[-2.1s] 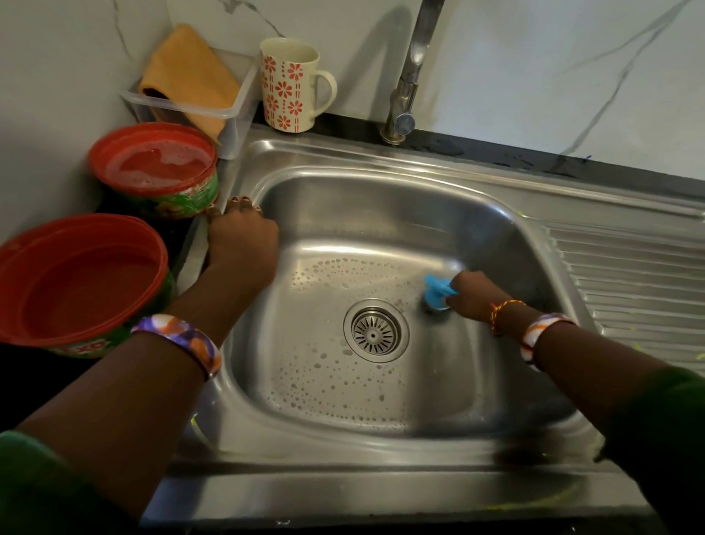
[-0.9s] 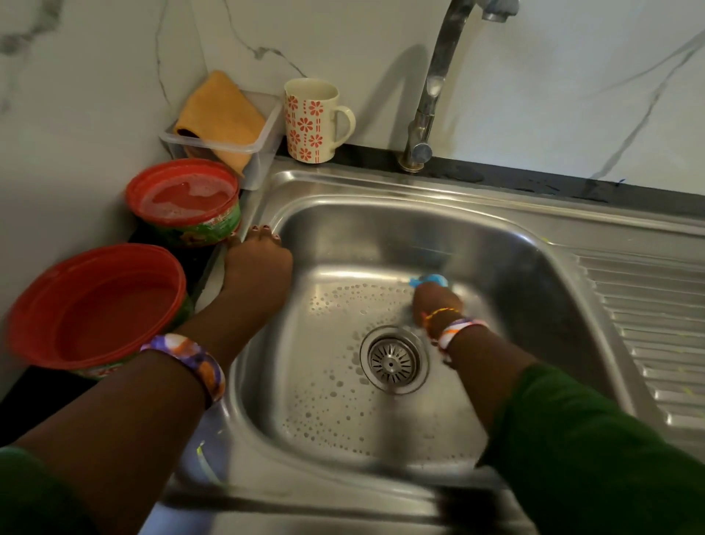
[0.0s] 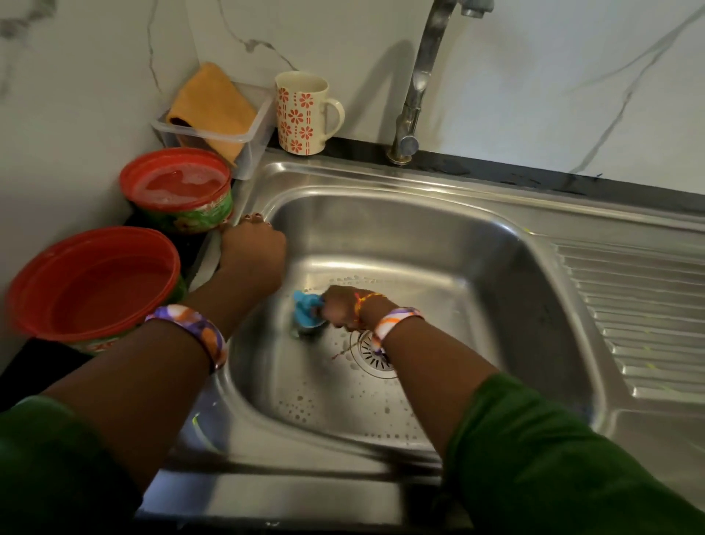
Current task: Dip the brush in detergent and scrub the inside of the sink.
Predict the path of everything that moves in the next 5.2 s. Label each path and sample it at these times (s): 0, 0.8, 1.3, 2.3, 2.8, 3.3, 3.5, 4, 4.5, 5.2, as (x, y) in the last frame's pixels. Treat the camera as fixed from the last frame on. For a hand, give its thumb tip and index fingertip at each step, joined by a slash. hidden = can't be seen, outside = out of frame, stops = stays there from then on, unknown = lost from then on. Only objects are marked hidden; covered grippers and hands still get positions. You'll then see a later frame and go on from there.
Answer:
blue scrub brush: (310, 307) (421, 292) (340, 297) (332, 260) (391, 263) (402, 284) (286, 343) (474, 380) (382, 378) (216, 92)
left hand: (266, 250)/(263, 241) (265, 257)/(265, 236) (266, 252)/(264, 232) (266, 256)/(264, 230) (267, 257)/(264, 227) (265, 254)/(264, 228) (268, 252)/(265, 225) (263, 254)/(263, 233) (260, 254)/(261, 238) (267, 248)/(267, 223)
right hand: (332, 307)/(341, 317) (424, 298)/(433, 301) (350, 314)/(351, 316) (326, 276)/(326, 274) (388, 276)/(390, 271) (402, 292)/(407, 291) (298, 346)/(304, 346) (472, 359)/(468, 371) (398, 377)/(408, 383) (232, 116)/(227, 113)

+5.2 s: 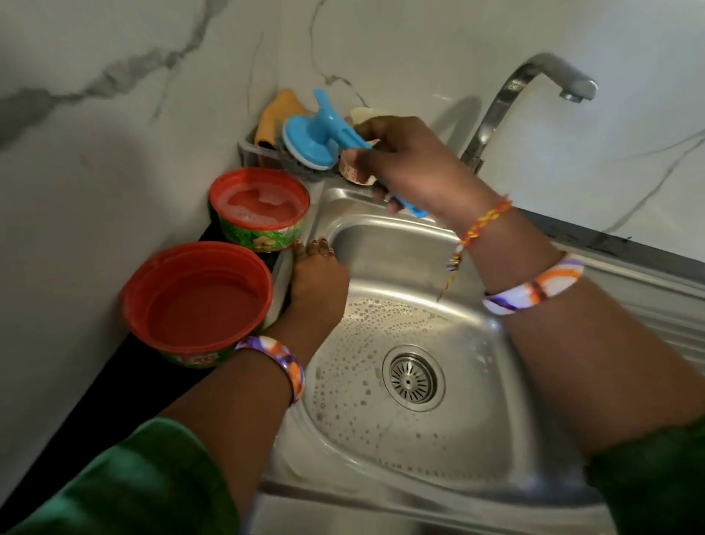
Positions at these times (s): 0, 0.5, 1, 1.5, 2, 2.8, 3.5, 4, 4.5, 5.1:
blue scrub brush: (331, 132) (265, 180) (269, 144) (375, 115) (560, 353) (537, 404) (531, 369) (531, 415) (558, 375) (559, 424)
left hand: (329, 272)/(328, 247) (330, 270)/(329, 241) (329, 269)/(327, 238) (336, 275)/(335, 265) (526, 418)/(514, 403) (522, 447)/(508, 440) (522, 457)/(529, 465) (519, 458)/(523, 463) (520, 462)/(527, 471) (523, 458)/(527, 469)
right hand: (341, 155)/(334, 151) (282, 187)/(284, 182) (292, 151)/(297, 167) (385, 138)/(392, 148) (593, 369)/(567, 364) (547, 380)/(537, 368) (526, 365)/(513, 354) (544, 386)/(531, 379) (557, 366)/(546, 361) (575, 399)/(568, 401)

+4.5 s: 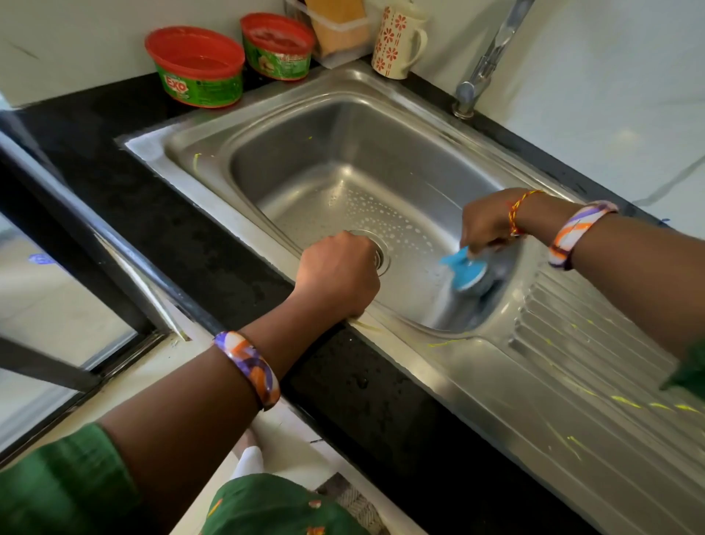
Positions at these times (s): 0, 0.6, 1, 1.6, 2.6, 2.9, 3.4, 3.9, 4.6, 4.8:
blue scrub brush: (465, 267) (435, 294) (435, 298) (415, 308) (456, 262) (451, 279) (454, 277) (471, 251) (466, 232) (438, 297)
left hand: (354, 256)/(360, 271) (359, 254)/(359, 266) (378, 224)/(372, 240) (277, 219)/(280, 198) (391, 290)/(353, 289) (393, 304)/(363, 286) (389, 312)/(385, 311) (388, 313)/(381, 313) (388, 312)/(382, 308) (391, 309)/(383, 303)
right hand: (463, 254)/(461, 255) (457, 275)/(454, 280) (441, 287)/(447, 286) (432, 299)/(439, 304) (460, 252)/(455, 252) (471, 255)/(453, 260) (479, 262)/(472, 275) (492, 228)/(485, 234) (474, 233)/(468, 229) (462, 279)/(446, 285)

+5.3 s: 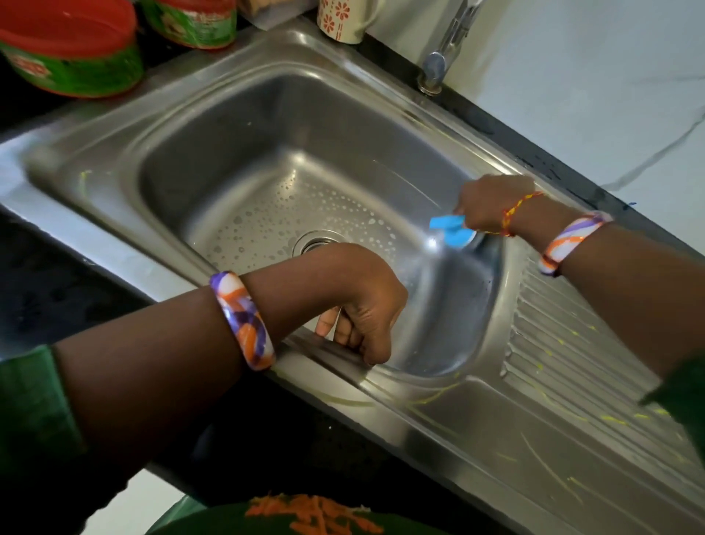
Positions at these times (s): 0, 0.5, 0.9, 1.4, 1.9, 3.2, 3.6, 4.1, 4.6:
blue scrub brush: (454, 228) (427, 313) (440, 292) (478, 239) (430, 303) (436, 255) (430, 261) (400, 330) (401, 343)
right hand: (461, 233)/(452, 228) (455, 286)/(429, 294) (462, 266)/(437, 272) (487, 248)/(464, 249) (453, 293)/(434, 296) (435, 262)/(429, 255) (431, 265)/(426, 255) (422, 311)/(412, 314) (440, 325)/(408, 321)

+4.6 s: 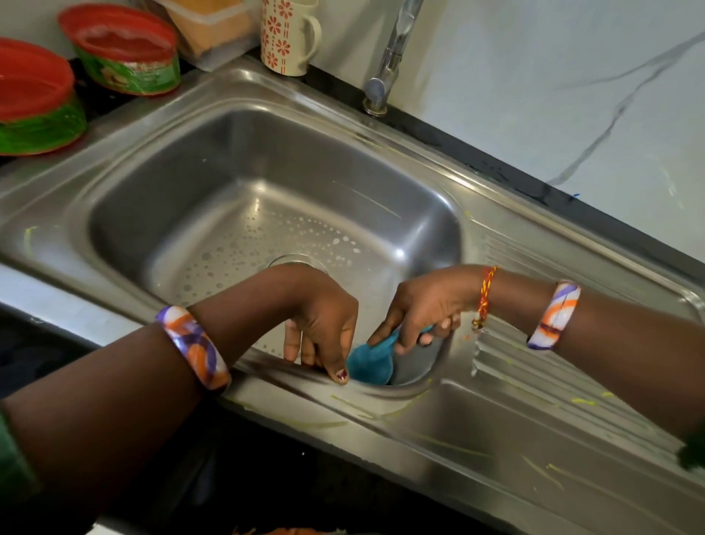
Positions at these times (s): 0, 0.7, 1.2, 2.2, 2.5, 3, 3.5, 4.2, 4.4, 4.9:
blue scrub brush: (376, 356) (400, 231) (421, 244) (150, 55) (120, 26) outside (259, 183) (231, 162) (196, 198) (213, 196)
left hand: (343, 375)/(335, 373) (344, 377)/(336, 375) (327, 346)/(337, 338) (16, 187)/(21, 167) (37, 188)/(22, 150) (41, 195)/(17, 149) (39, 199)/(16, 151) (41, 198)/(21, 153) (39, 198)/(18, 152) (42, 203)/(21, 158)
right hand: (410, 333)/(381, 334) (419, 236)/(415, 228) (429, 251)/(435, 255) (167, 51)/(172, 79) (175, 75)/(179, 76) outside (259, 201)/(255, 201) (222, 194)/(218, 190) (208, 199)/(207, 199) (219, 207)/(210, 202)

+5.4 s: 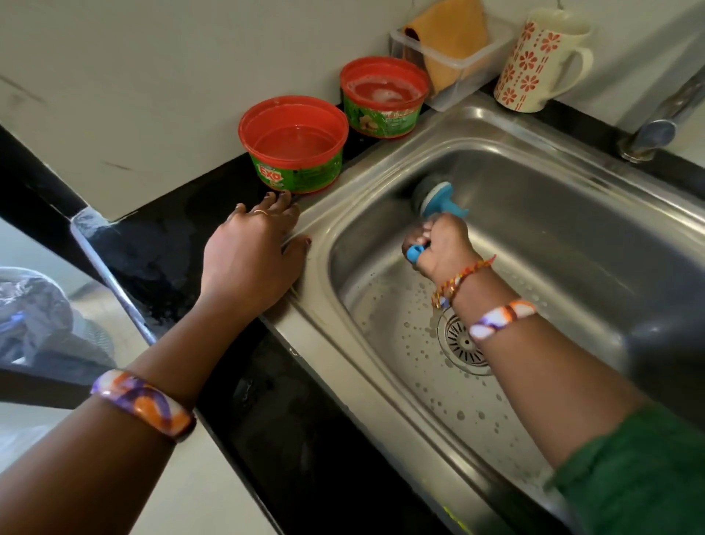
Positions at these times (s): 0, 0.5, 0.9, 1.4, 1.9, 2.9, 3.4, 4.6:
blue scrub brush: (439, 204) (443, 198) (463, 196) (439, 220) (421, 219) (373, 307) (384, 273) (425, 385)
right hand: (422, 231)/(427, 229) (426, 227)/(440, 216) (453, 216)/(464, 201) (444, 234)/(450, 217) (428, 221)/(430, 226) (381, 311)/(391, 322) (393, 293)/(394, 295) (414, 350)/(439, 358)

